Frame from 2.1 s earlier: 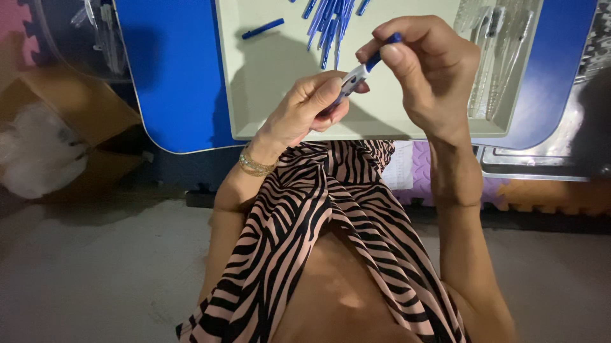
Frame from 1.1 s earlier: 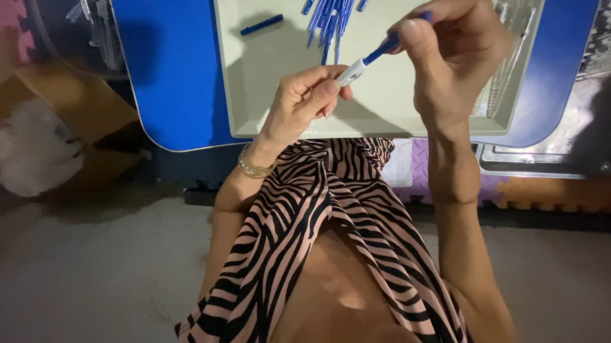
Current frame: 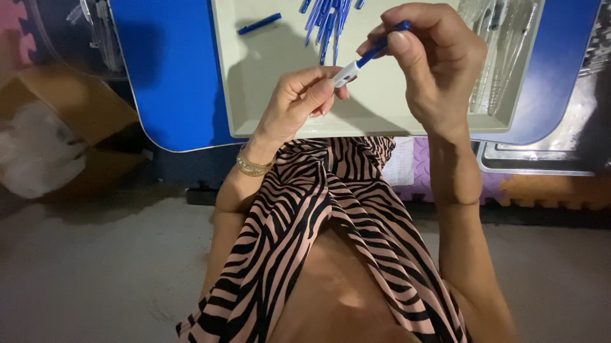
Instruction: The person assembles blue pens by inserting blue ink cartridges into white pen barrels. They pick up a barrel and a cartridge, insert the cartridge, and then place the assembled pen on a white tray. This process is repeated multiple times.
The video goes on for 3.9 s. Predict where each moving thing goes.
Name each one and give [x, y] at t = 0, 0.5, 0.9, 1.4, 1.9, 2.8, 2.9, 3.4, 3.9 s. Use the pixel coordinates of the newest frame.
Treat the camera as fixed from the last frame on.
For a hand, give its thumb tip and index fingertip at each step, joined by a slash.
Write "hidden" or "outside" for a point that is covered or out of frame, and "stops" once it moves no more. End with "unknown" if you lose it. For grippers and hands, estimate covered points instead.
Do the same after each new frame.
blue pen plunger: [381, 45] [377, 50] [382, 49] [364, 51] [355, 51] hidden hidden hidden hidden
thin blue ink cartridge: hidden hidden hidden hidden hidden hidden hidden [263, 53] [174, 23]
left hand: [331, 85]/[348, 73] [332, 86]/[349, 73] [336, 86]/[353, 74] [331, 82]/[350, 70] [332, 77]/[352, 65] [178, 50]/[181, 39] [201, 48]/[202, 34] [275, 58]/[282, 49] [154, 23]/outside
right hand: [395, 36]/[388, 18] [379, 40]/[384, 28] [383, 38]/[392, 33] [375, 50]/[383, 35] [369, 62]/[364, 46] [341, 52]/[347, 22] [352, 47]/[353, 23] [296, 78]/[291, 66] unknown

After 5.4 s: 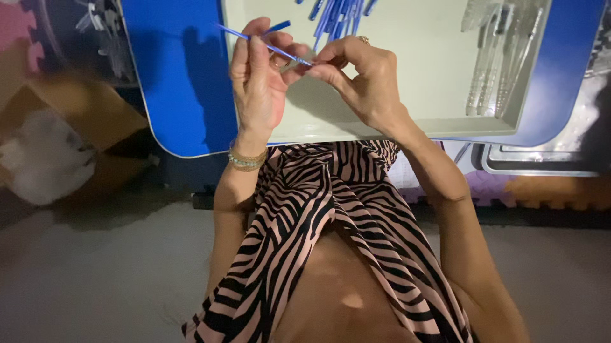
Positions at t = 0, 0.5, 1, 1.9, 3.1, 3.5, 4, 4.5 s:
thin blue ink cartridge: [264, 45] [275, 41] [274, 20] [284, 28] [286, 80] hidden hidden hidden
small metal spring: [305, 62] [316, 65] [309, 41] hidden hidden hidden hidden hidden
clear pen barrel with white clip: hidden hidden [368, 65] [336, 70] [281, 60] [306, 73] [313, 82] [313, 86]
blue pen plunger: hidden hidden hidden hidden hidden [347, 40] [358, 31] [357, 47]
left hand: [259, 45]/[268, 23] [268, 37]/[275, 14] [253, 8]/outside [281, 21]/[296, 8] [280, 51]/[281, 17] [311, 71]/[324, 47] [324, 84]/[327, 47] [324, 88]/[330, 53]
right hand: [310, 73]/[320, 62] outside/[481, 3] [389, 72]/[400, 66] [357, 86]/[364, 78] outside [336, 50]/[348, 28] [368, 21]/[366, 13] [360, 45]/[364, 24]

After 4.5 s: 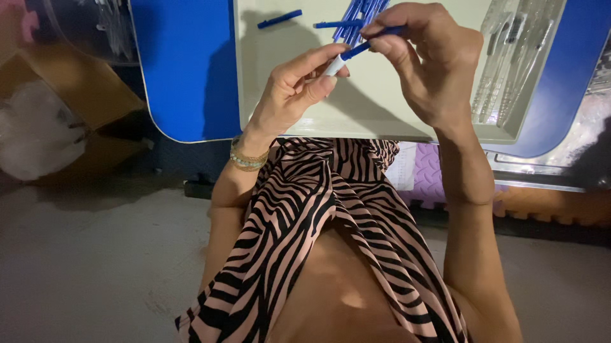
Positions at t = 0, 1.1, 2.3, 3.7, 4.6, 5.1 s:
clear pen barrel with white clip: [322, 79] [332, 89] [334, 88] [342, 90] [344, 90] [342, 82]
blue pen plunger: [372, 42] [376, 61] [393, 56] [379, 63] [380, 65] [366, 53]
left hand: [333, 82]/[342, 47] [342, 92]/[358, 64] [340, 88]/[358, 62] [349, 91]/[361, 64] [352, 90]/[368, 62] [345, 79]/[365, 52]
right hand: [376, 40]/[382, 19] [373, 59]/[382, 45] [402, 40]/[416, 34] [373, 64]/[389, 51] [373, 65]/[387, 61] [376, 68]/[372, 51]

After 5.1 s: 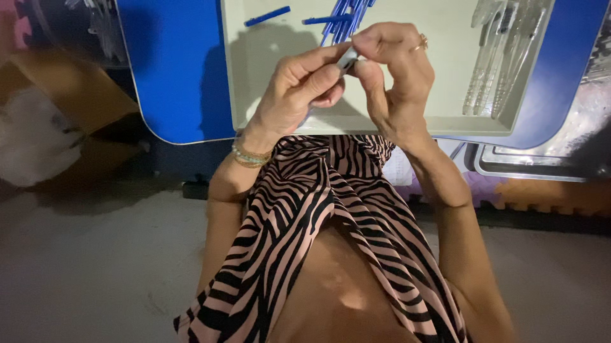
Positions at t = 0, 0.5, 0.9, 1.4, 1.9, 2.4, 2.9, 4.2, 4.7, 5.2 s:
blue pen plunger: [355, 48] [368, 44] [369, 43] [358, 39] hidden hidden hidden hidden hidden hidden
thin blue ink cartridge: hidden hidden hidden hidden hidden hidden [384, 25] [222, 13] [242, 13] [275, 24]
small metal spring: hidden hidden hidden hidden hidden hidden hidden hidden [321, 38] [333, 53]
left hand: [336, 75]/[356, 46] [345, 73]/[367, 52] [343, 71]/[368, 57] [332, 64]/[353, 42] [81, 8]/[109, 27] [71, 4]/outside outside [228, 17]/[231, 8] [245, 15]/[246, 6] [278, 26]/[279, 13]
right hand: [365, 62]/[361, 45] [373, 31]/[376, 32] [377, 38]/[368, 35] [371, 46]/[357, 27] [333, 13]/[331, 5] [404, 7]/outside [392, 11]/[405, 8] unknown

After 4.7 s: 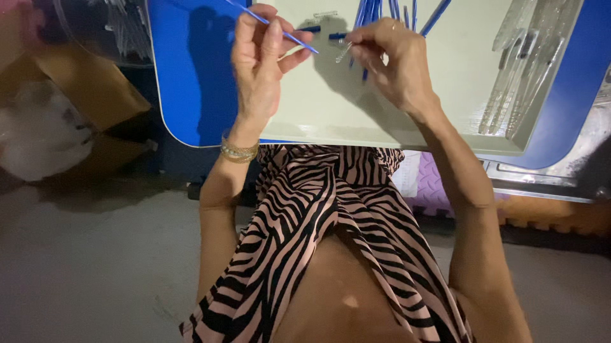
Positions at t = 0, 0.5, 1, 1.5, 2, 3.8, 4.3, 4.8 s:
thin blue ink cartridge: [272, 26] [304, 38] [326, 56] [327, 87] [315, 39] [327, 35] [324, 20] [328, 26]
small metal spring: [344, 52] [356, 69] [378, 60] [399, 60] [375, 73] [359, 64] [354, 41] [356, 49]
left hand: [275, 28]/[276, 19] [307, 40]/[308, 27] [328, 54]/[333, 25] [319, 112]/[342, 80] [306, 36]/[328, 35] [326, 34]/[342, 24] [311, 12]/[325, 4] [316, 20]/[331, 9]
right hand: [354, 44]/[350, 39] [359, 71]/[356, 67] [385, 64]/[380, 68] [408, 64]/[405, 65] [386, 78]/[384, 77] [505, 48]/[521, 30] [422, 91]/[422, 79] [405, 97]/[409, 84]

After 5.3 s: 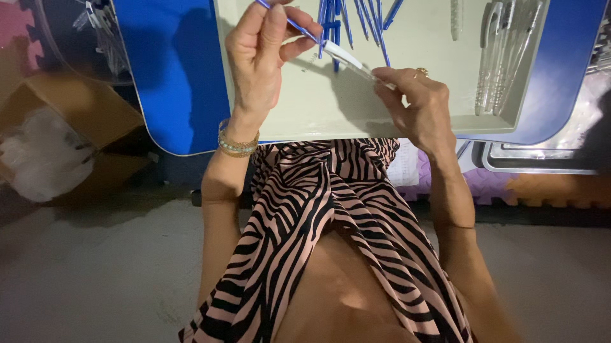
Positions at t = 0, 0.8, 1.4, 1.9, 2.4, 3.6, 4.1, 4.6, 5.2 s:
thin blue ink cartridge: [294, 24] [337, 44] [314, 78] hidden hidden hidden hidden hidden hidden
clear pen barrel with white clip: [359, 67] [339, 47] [318, 58] [332, 61] [330, 66] [327, 80] stops
blue pen plunger: hidden hidden hidden [390, 8] [371, 19] [371, 35] [367, 44] [368, 47] [367, 49]
left hand: [278, 16]/[296, 20] [342, 43]/outside [327, 48]/[331, 7] [338, 60]/[351, 24] [335, 68]/[350, 32] [332, 78]/[351, 47] [327, 79]/[347, 53] stops
right hand: [379, 86]/[379, 70] [345, 81]/[347, 69] unknown

